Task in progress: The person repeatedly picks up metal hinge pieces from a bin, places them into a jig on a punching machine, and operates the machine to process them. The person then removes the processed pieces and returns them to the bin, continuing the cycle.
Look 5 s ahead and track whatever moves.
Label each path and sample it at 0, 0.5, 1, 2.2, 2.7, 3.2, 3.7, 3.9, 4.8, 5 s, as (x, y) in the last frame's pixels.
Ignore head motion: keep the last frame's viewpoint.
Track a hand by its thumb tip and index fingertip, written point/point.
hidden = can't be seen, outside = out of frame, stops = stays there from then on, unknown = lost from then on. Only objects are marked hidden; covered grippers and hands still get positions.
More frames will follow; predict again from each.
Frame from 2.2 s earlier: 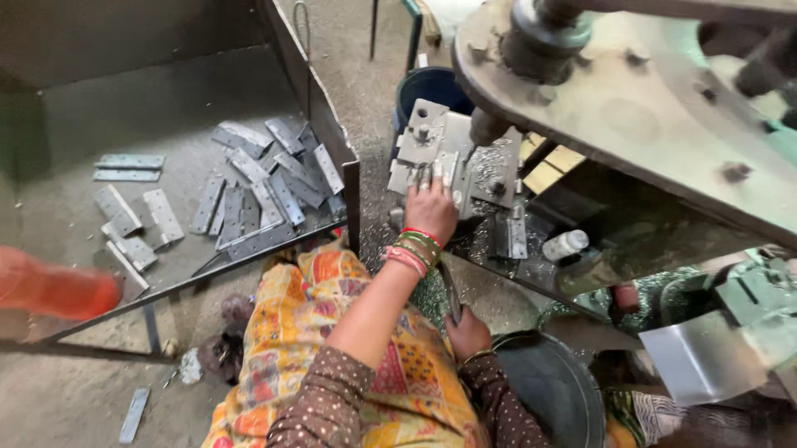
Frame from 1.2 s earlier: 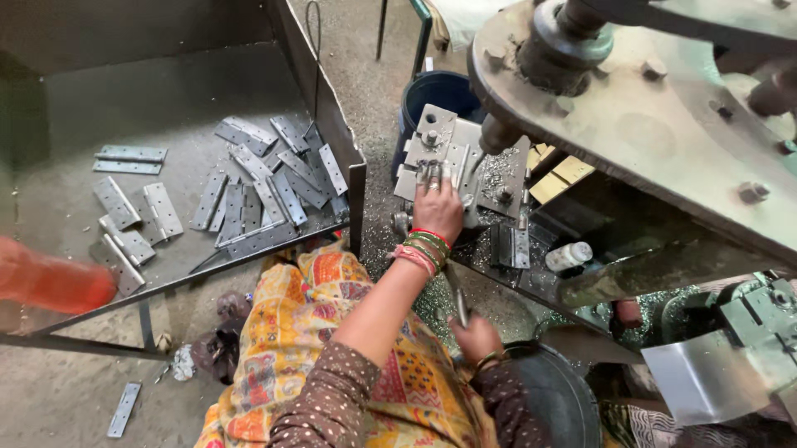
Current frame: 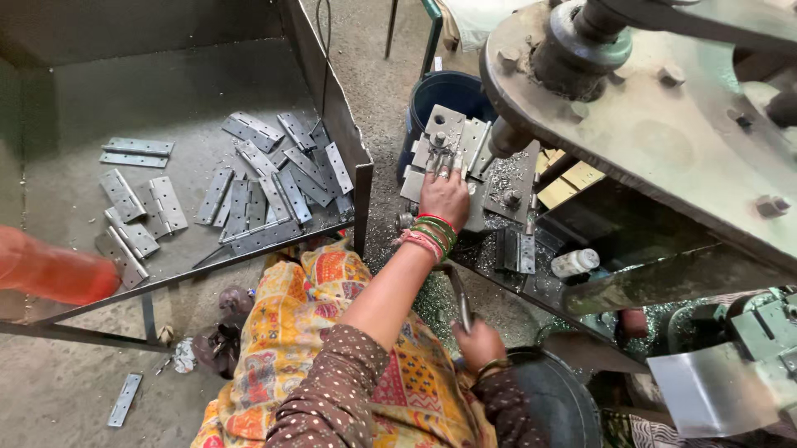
metal machine lever: (461, 301) (456, 298) (502, 278) (478, 299) (464, 293) (447, 299) (449, 303) (452, 300) (454, 306) (446, 307)
steel hinge: (214, 195) (214, 195) (222, 227) (394, 190) (466, 202) (465, 190) (469, 171) (469, 172) (477, 146) (477, 145)
left hand: (460, 191)/(457, 185) (387, 178)/(391, 175) (248, 217)/(227, 210) (390, 222)/(394, 209) (452, 228)/(451, 215) (454, 217)/(450, 209) (459, 199)/(454, 190) (454, 208)/(451, 201) (460, 178)/(459, 177) (458, 175)/(457, 173)
right hand: (453, 325)/(468, 329) (449, 319)/(461, 309) (496, 315)/(515, 321) (470, 322)/(493, 328) (455, 317)/(476, 324) (443, 325)/(455, 320) (444, 326)/(460, 319) (447, 324)/(462, 318) (448, 328)/(461, 328) (441, 327)/(452, 322)

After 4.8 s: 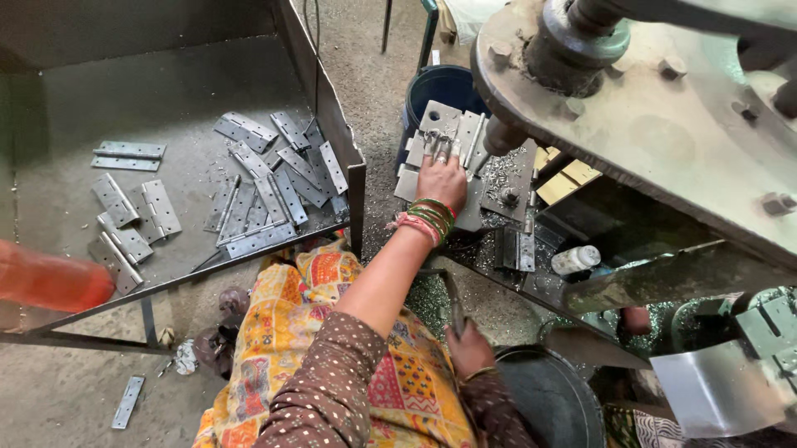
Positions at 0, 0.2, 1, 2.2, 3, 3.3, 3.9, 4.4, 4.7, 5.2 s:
metal machine lever: (453, 304) (446, 304) (458, 290) (454, 297) (460, 294) (448, 296) (450, 297) (456, 301) (453, 300) (495, 286)
steel hinge: (472, 142) (473, 141) (463, 194) (465, 183) (464, 179) (465, 168) (471, 150) (474, 144) stops
left hand: (457, 175)/(455, 173) (454, 172)/(454, 170) (480, 217)/(474, 207) (456, 207)/(451, 203) (454, 204)/(450, 198) (455, 198)/(450, 188) (460, 191)/(456, 178) (461, 181)/(457, 177) (454, 197)/(456, 190) (280, 231)/(270, 214)
right hand: (448, 325)/(461, 326) (441, 325)/(452, 319) (450, 315)/(468, 321) (448, 320)/(461, 319) (451, 320)/(465, 323) (442, 320)/(455, 319) (445, 321)/(459, 317) (449, 322)/(462, 323) (448, 323)/(456, 315) (486, 315)/(508, 325)

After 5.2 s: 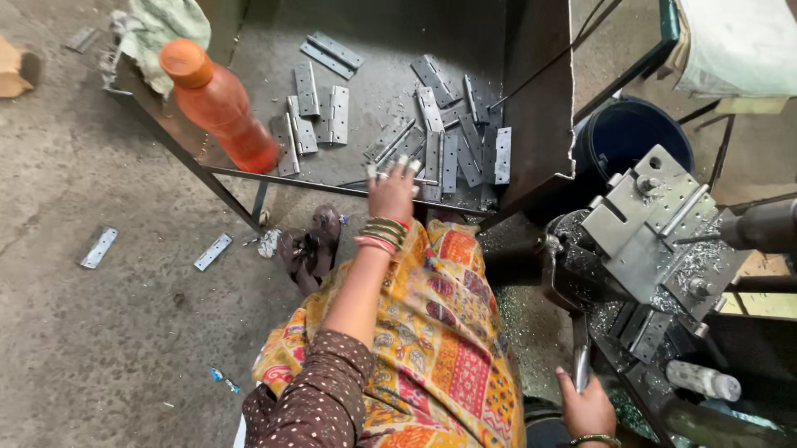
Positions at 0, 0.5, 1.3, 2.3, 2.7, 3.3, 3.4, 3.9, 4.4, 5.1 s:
metal machine lever: (582, 348) (593, 364) (589, 370) (566, 369) (550, 345) (552, 337) (542, 334) (540, 332) (519, 330) (528, 332)
steel hinge: (432, 157) (432, 157) (449, 149) (481, 133) (622, 234) (640, 255) (641, 255) (640, 256) (640, 250) (651, 233)
left hand: (415, 189)/(415, 168) (413, 184)/(419, 169) (454, 168)/(448, 146) (454, 155)/(447, 147) (586, 268)/(598, 244) (603, 267)/(605, 252) (605, 264)/(607, 249) (600, 265)/(603, 248) (590, 268)/(594, 254) (604, 254)/(603, 242)
right hand: (558, 369)/(573, 390) (570, 385)/(583, 407) (566, 391)/(578, 413) (544, 382)/(558, 402) (531, 363)/(547, 377) (531, 355)/(547, 370) (523, 353)/(535, 367) (520, 354)/(531, 366) (504, 346)/(515, 349) (513, 348)/(525, 358)

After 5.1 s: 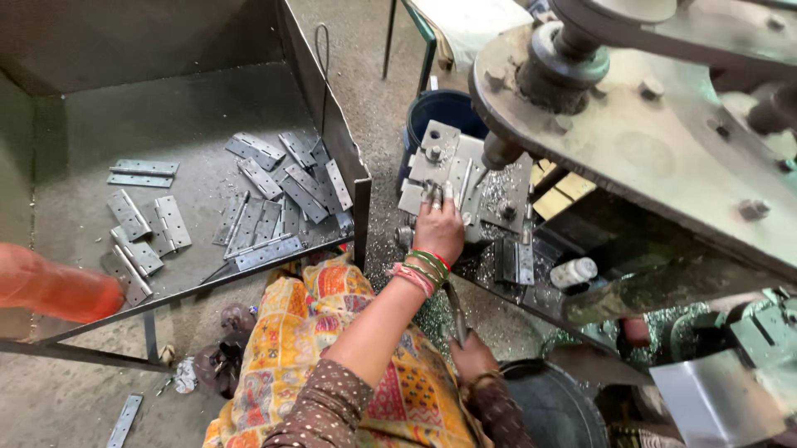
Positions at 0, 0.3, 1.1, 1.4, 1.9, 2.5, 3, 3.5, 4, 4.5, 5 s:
steel hinge: (464, 184) (472, 171) (473, 159) (462, 205) (465, 205) (461, 218) (464, 202) (465, 186) (469, 174) (467, 169) (474, 161)
left hand: (454, 217)/(450, 208) (460, 203)/(456, 192) (454, 192)/(454, 194) (453, 241)/(448, 232) (478, 220)/(469, 218) (465, 242)/(448, 221) (460, 227)/(453, 209) (462, 209)/(454, 199) (460, 212)/(457, 207) (455, 212)/(454, 207) (460, 197)/(459, 196)

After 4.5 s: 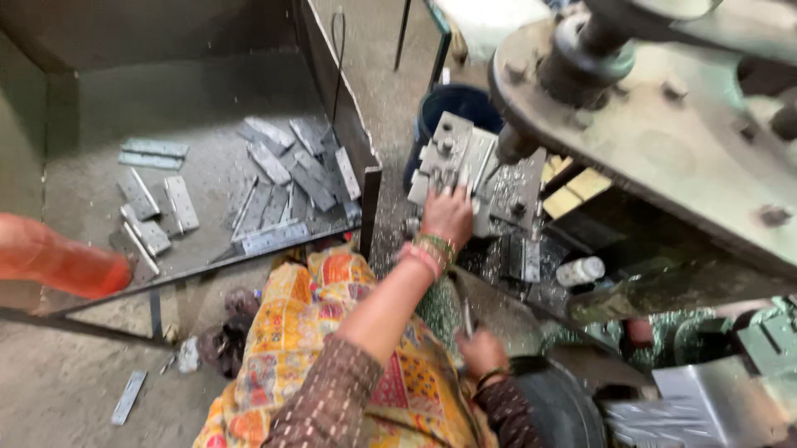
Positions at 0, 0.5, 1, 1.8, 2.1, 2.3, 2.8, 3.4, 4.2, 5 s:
metal machine lever: (464, 307) (463, 305) (458, 305) (517, 300) (537, 311) (542, 313) (509, 319) (465, 303) (466, 297) (455, 310)
steel hinge: (478, 163) (486, 155) (485, 150) stops
steel hinge: (138, 194) (138, 194) (138, 194) (138, 194) (147, 180) (160, 177) (254, 184) (453, 194) (471, 196) (477, 177)
left hand: (463, 207)/(463, 201) (469, 192)/(468, 191) (471, 192)/(470, 190) (173, 206)/(151, 195) (161, 198)/(132, 184) (165, 192)/(152, 181) (250, 199)/(231, 182) (432, 220)/(437, 195) (470, 229)/(461, 207) (467, 207)/(463, 197)
right hand: (456, 330)/(472, 333) (456, 328)/(471, 329) (450, 326)/(465, 318) (498, 314)/(515, 318) (515, 319)/(535, 327) (515, 323)/(537, 333) (497, 341)/(518, 353) (455, 326)/(472, 331) (459, 322)/(477, 329) (451, 329)/(465, 332)

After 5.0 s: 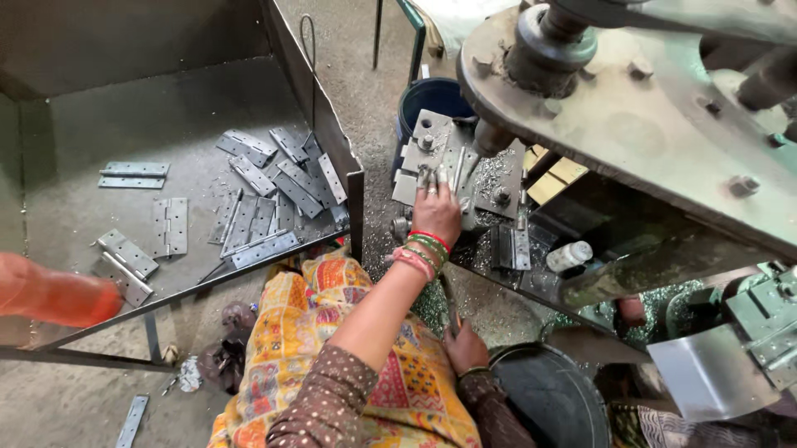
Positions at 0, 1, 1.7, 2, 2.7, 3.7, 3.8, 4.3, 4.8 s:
metal machine lever: (451, 305) (462, 300) (462, 294) (461, 293) (461, 293) (448, 301) (448, 301) (454, 304) (458, 294)
steel hinge: (457, 172) (463, 151) (455, 197) (465, 229) (454, 205) (457, 187) (457, 189) (459, 176) (458, 172)
left hand: (450, 202)/(446, 192) (448, 184)/(448, 183) (449, 238)/(448, 220) (454, 238)/(453, 232) (446, 231)/(439, 215) (450, 214)/(445, 204) (449, 218)/(444, 208) (453, 201)/(449, 193) (455, 197)/(449, 191)

